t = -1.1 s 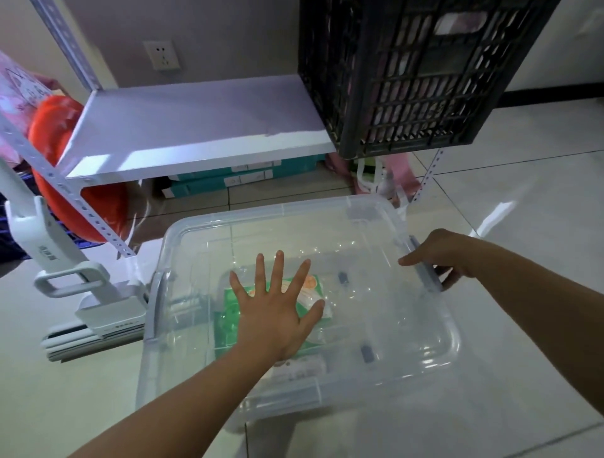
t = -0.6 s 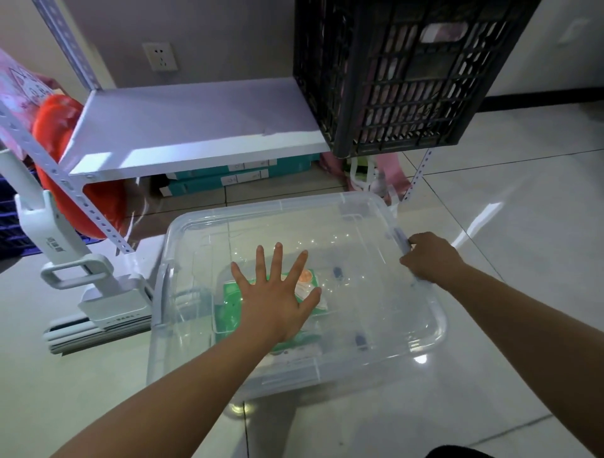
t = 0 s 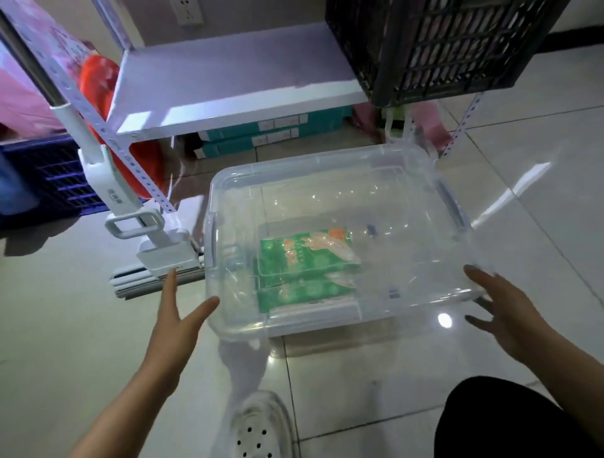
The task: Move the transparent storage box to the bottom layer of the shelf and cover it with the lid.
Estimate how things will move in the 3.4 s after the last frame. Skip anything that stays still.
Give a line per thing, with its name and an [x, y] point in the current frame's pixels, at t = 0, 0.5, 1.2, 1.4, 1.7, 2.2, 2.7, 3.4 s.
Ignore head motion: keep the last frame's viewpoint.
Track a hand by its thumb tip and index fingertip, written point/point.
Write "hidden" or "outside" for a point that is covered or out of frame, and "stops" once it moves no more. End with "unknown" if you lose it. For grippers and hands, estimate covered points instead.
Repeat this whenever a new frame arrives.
transparent storage box with lid: [335, 242] [333, 243] [268, 54] [258, 47] [253, 40] [246, 21] [241, 12] [236, 6]
left hand: [216, 295]/[181, 266] [229, 317]/[223, 283] [101, 135]/[111, 124] [100, 92]/[111, 96] [126, 97]/[77, 24] [131, 33]/outside outside outside
right hand: [461, 272]/[461, 266] [458, 274]/[456, 258] [445, 47]/[444, 46] [412, 24]/[420, 30] [381, 30]/outside outside [331, 17]/outside outside

